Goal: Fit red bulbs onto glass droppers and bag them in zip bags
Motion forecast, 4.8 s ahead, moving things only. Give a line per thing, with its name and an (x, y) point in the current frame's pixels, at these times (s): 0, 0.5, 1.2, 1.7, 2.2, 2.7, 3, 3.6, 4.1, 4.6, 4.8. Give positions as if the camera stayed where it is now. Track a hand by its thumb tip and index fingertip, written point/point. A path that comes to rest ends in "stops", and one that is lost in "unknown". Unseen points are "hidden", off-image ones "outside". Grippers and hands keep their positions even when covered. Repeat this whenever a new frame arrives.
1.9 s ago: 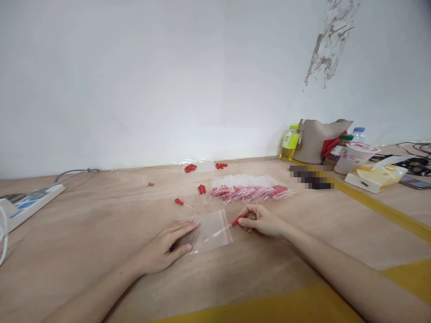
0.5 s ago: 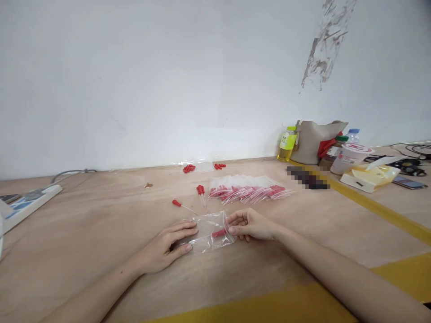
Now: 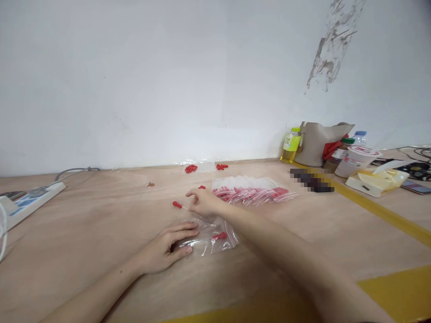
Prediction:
glass dropper with red bulb: (183, 207) (219, 183) (232, 221) (222, 231) (215, 230) (210, 228) stops
glass dropper with red bulb: (206, 196) (206, 196) (206, 196) (206, 196) (206, 196) (206, 196) (206, 196) (206, 197) (241, 198) (243, 211) (243, 213)
right hand: (196, 209)/(192, 199) (214, 189)/(214, 173) (243, 212)/(243, 210) (231, 227)/(236, 225) (233, 226)/(230, 224) (229, 195)/(226, 196) (215, 195)/(211, 195) (202, 196)/(205, 191) (241, 189)/(245, 180) (245, 204)/(251, 198) (246, 206)/(252, 201)

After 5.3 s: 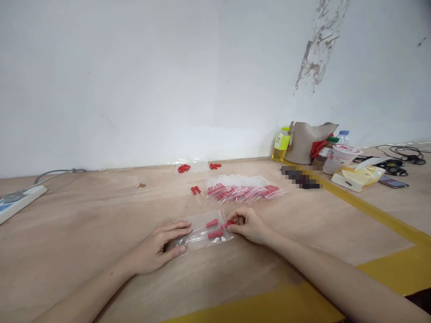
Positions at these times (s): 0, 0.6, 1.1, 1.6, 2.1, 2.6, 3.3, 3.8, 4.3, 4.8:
glass dropper with red bulb: (220, 229) (210, 231) hidden hidden hidden hidden hidden hidden hidden hidden
glass dropper with red bulb: (201, 195) (201, 195) (201, 195) (201, 195) (201, 195) (210, 190) (243, 207) (230, 215) (217, 224) (208, 228)
right hand: (228, 228)/(229, 222) (226, 224)/(225, 224) (224, 215)/(223, 225) (226, 218)/(228, 220) (206, 192)/(203, 186) (208, 188)/(210, 181) (245, 202)/(254, 194) (242, 205)/(246, 204) (226, 221)/(225, 221) (225, 195)/(223, 197)

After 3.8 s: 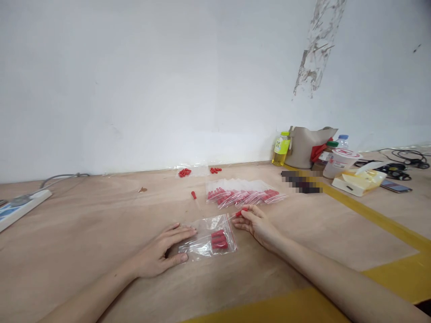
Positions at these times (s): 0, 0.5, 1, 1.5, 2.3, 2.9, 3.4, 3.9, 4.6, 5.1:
clear zip bag: (208, 237) (208, 237) (209, 238) (206, 241) (208, 238) (206, 238) (207, 240) (184, 224) (195, 201) (195, 201)
glass dropper with red bulb: (229, 220) (216, 228) (208, 233) hidden hidden hidden hidden hidden hidden hidden
glass dropper with red bulb: (196, 201) (196, 201) (196, 201) (195, 200) (229, 217) (214, 227) (205, 232) hidden hidden hidden
right hand: (241, 210)/(245, 209) (226, 226)/(225, 226) (225, 200)/(223, 202) (188, 189)/(190, 182) (239, 207)/(247, 205) (222, 221)/(225, 222) (226, 225)/(222, 224) (212, 236)/(195, 219) (211, 210)/(214, 214) (210, 207)/(211, 209)

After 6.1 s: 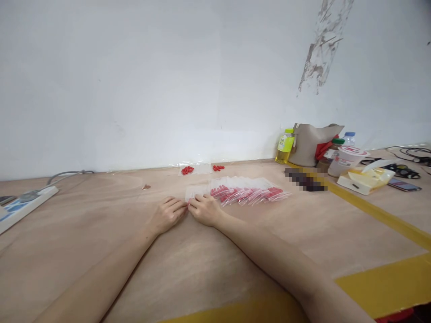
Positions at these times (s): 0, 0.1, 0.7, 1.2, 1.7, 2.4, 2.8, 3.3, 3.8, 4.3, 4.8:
clear zip bag: (197, 196) (196, 195) (195, 199) (195, 199) (158, 199) (151, 205) stops
zip bag of red droppers: (220, 188) (220, 188) (220, 188) (220, 188) (219, 189) (205, 198) (204, 198) (205, 197) (204, 197) (204, 197) (199, 198)
left hand: (186, 208)/(186, 212) (185, 208)/(184, 212) (181, 209)/(182, 213) (198, 218)/(202, 199) (168, 196)/(160, 209) (200, 214)/(201, 205) (197, 212)/(201, 205) (193, 211)/(198, 209) (193, 209)/(198, 209) (193, 209)/(197, 209) (185, 209)/(189, 210)
right hand: (190, 208)/(192, 209) (190, 208)/(191, 210) (208, 204)/(208, 205) (216, 200)/(218, 192) (224, 195)/(219, 196) (210, 213)/(206, 203) (217, 207)/(211, 205) (217, 202)/(216, 204) (207, 210)/(206, 209) (199, 206)/(200, 209) (214, 199)/(215, 203)

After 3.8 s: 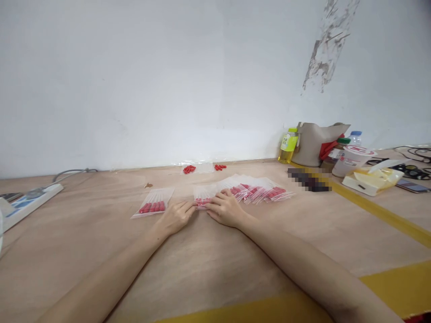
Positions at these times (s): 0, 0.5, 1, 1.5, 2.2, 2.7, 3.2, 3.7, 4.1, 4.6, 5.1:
zip bag of red droppers: (205, 196) (205, 196) (201, 197) (196, 199) (160, 200) stops
zip bag of red droppers: hidden (223, 188) (223, 188) (223, 188) (212, 197) (208, 197) (209, 197) (209, 197) (211, 197) (209, 197) (207, 198)
left hand: (195, 208)/(199, 208) (194, 208)/(198, 208) (187, 208)/(191, 209) (188, 206)/(195, 200) (189, 203)/(191, 195) (203, 210)/(208, 204) (196, 209)/(200, 209) (199, 210)/(201, 208) stops
right hand: (208, 209)/(208, 208) (201, 205)/(202, 208) (216, 199)/(217, 202) (210, 214)/(212, 203) (216, 206)/(208, 204) (225, 203)/(223, 205) (227, 202)/(224, 205) (224, 203)/(224, 206) (225, 203)/(224, 206) (208, 206)/(211, 209) (210, 207)/(210, 207)

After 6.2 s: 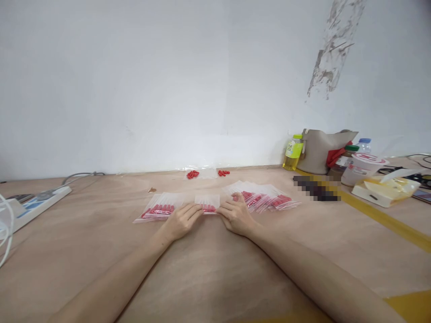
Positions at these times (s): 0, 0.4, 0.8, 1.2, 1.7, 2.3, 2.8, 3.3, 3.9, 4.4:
zip bag of red droppers: (207, 204) (209, 204) (206, 205) (175, 205) stops
zip bag of red droppers: hidden (236, 191) (236, 191) (239, 195) (214, 204) (215, 202) (214, 201) (215, 201) (217, 202) (214, 204)
left hand: (200, 214)/(205, 213) (199, 213)/(199, 213) (194, 206)/(198, 207) (168, 212)/(164, 213) (211, 222)/(216, 211) (207, 213)/(210, 212) (207, 214)/(210, 214) (211, 214)/(214, 214) (207, 214)/(210, 216) (206, 212)/(215, 206)
right hand: (222, 211)/(217, 213) (223, 209)/(222, 213) (216, 225)/(215, 215) (249, 206)/(240, 197) (226, 217)/(213, 208) (227, 208)/(225, 210) (224, 211)/(223, 211) (215, 211)/(216, 214) (235, 205)/(235, 210) (226, 217)/(229, 212)

